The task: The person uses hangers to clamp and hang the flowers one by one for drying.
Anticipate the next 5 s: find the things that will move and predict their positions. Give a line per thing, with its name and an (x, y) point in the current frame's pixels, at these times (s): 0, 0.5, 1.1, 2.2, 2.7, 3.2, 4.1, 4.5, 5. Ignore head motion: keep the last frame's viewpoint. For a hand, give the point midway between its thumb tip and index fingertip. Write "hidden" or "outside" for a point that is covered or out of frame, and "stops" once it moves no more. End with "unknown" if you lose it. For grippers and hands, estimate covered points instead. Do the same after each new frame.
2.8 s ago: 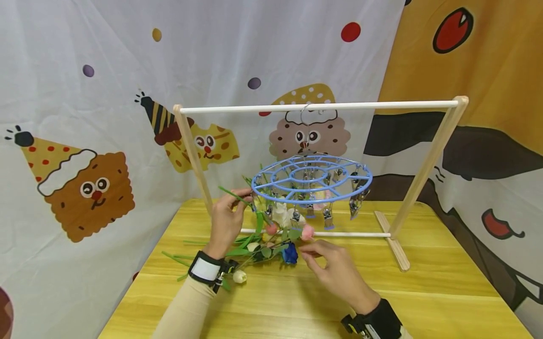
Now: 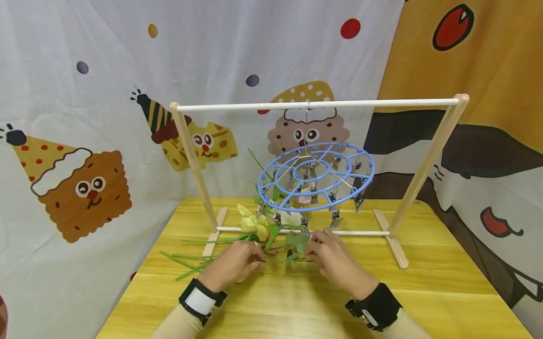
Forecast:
blue rose: (294, 254) (327, 269) hidden (321, 275) (302, 265) (293, 259) (282, 253) (282, 249) (285, 245)
left hand: (268, 265) (276, 258) (285, 257) (302, 240) (302, 223) (302, 220) (291, 220) (289, 220) (293, 222)
right hand: (310, 259) (324, 261) (298, 262) (325, 247) (321, 242) (318, 239) (306, 237) (303, 237) (301, 235)

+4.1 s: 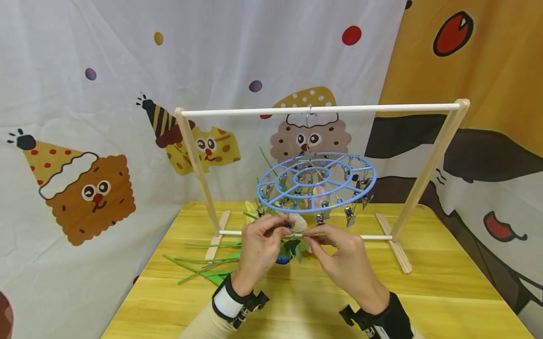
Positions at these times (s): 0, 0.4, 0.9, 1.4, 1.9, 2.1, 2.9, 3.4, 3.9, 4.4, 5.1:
blue rose: (285, 256) (286, 252) (288, 249) (283, 257) (272, 241) (274, 238) (262, 242) (261, 245) (329, 267) stops
pink rose: (315, 244) (315, 244) (315, 244) (315, 244) (315, 244) (315, 244) (310, 243) (324, 251) (337, 259) (359, 257) (344, 270)
left hand: (294, 223) (292, 223) (296, 225) (294, 222) (278, 214) (271, 209) (261, 200) (264, 202) (263, 212) (272, 240) (267, 250)
right hand: (308, 240) (305, 240) (303, 238) (306, 239) (308, 257) (309, 261) (292, 257) (290, 262) (300, 267) (321, 269) (331, 271)

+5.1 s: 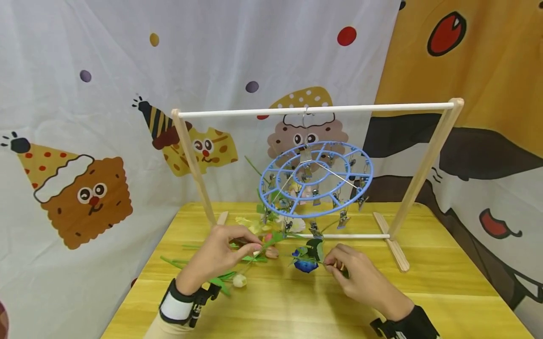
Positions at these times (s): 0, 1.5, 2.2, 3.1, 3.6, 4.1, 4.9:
pink rose: (341, 269) (345, 263) (361, 296) (332, 283) (311, 279) (292, 271) (279, 263)
left hand: (264, 250) (291, 228) (315, 222) (262, 200) (284, 224) (300, 223) (296, 229)
right hand: (329, 270) (325, 251) (338, 248) (344, 243) (329, 248) (315, 243) (309, 238)

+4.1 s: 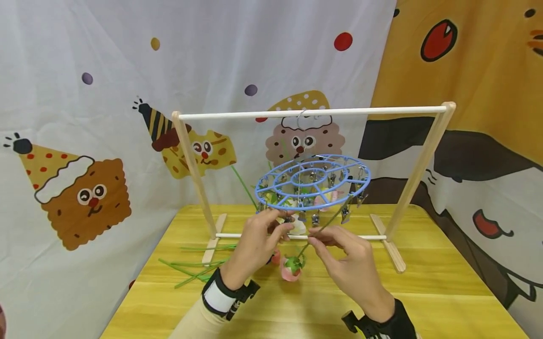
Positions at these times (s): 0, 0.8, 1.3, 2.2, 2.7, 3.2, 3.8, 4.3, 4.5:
blue round clip hanger: (312, 181) (312, 182) (312, 182) (311, 181) (308, 182) stops
pink rose: (291, 269) (278, 262) (295, 266) (284, 247) (282, 228) (274, 216) (267, 208) (270, 219) (271, 221)
left hand: (298, 223) (295, 229) (295, 228) (299, 224) (284, 217) (267, 207) (252, 193) (254, 198) (255, 201)
right hand: (313, 243) (308, 237) (305, 235) (305, 234) (308, 239) (308, 249) (309, 259) (306, 267) (306, 269)

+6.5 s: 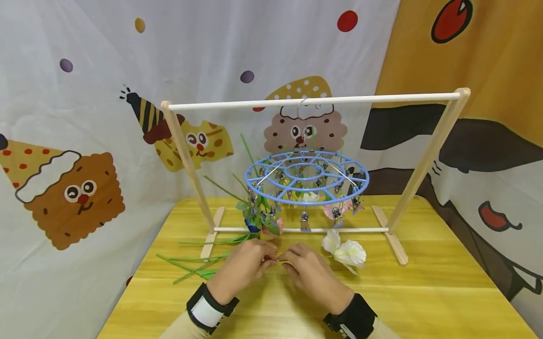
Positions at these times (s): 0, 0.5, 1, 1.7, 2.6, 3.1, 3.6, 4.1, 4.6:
large white flower: (346, 250) (358, 256) (364, 262) (314, 283) (282, 260) (275, 264) (270, 266) (271, 258) (264, 248)
left hand: (278, 264) (280, 253) (264, 218) (282, 211) (288, 223) (287, 226) (290, 229) (290, 225) (278, 216)
right hand: (283, 267) (292, 258) (302, 251) (304, 246) (308, 232) (305, 232) (301, 232) stops

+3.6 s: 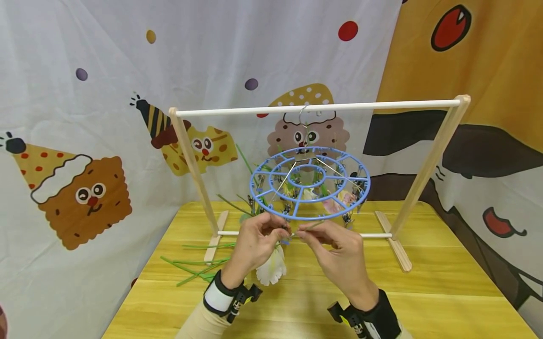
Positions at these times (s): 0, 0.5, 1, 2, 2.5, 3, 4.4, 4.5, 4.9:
large white flower: (271, 266) (273, 259) (266, 251) (247, 241) (259, 242) stops
cream tulip: (240, 280) (240, 280) (240, 280) (240, 280) (240, 280) (239, 281) (281, 282) (285, 283) (297, 282)
left hand: (292, 231) (292, 228) (280, 218) (254, 198) (233, 230) (216, 281) (277, 288) (281, 286) (288, 285)
right hand: (303, 235) (303, 235) (301, 238) (285, 267) (276, 278) (263, 280) (280, 286) (285, 288) (304, 288)

